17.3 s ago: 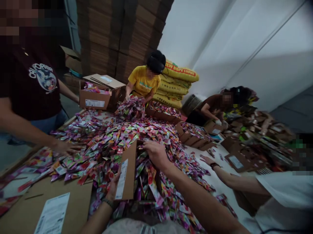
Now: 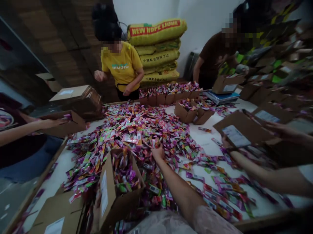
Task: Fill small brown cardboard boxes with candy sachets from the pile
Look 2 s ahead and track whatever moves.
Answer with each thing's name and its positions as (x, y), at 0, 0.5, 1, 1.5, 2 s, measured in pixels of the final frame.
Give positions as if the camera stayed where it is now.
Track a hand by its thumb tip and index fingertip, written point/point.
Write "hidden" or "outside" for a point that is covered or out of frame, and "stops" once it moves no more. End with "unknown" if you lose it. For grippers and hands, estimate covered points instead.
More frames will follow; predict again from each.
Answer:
small brown cardboard box with white label: hidden (113, 182) (107, 183) (99, 186) (107, 180)
handful of pink and purple candy sachets: (156, 146) (120, 151) (106, 174) hidden hidden
right hand: (151, 149)/(157, 144) (125, 159)/(127, 146) (98, 217)/(99, 206) (64, 198)/(62, 181) (83, 177)/(82, 173)

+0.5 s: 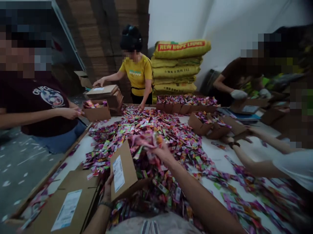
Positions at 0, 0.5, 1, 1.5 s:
small brown cardboard box with white label: (128, 170) (124, 170) (119, 169) (125, 166)
handful of pink and purple candy sachets: (146, 142) (130, 158) hidden hidden
right hand: (150, 148)/(151, 139) (121, 190)/(121, 182) (109, 162)/(107, 151) (118, 153)/(117, 150)

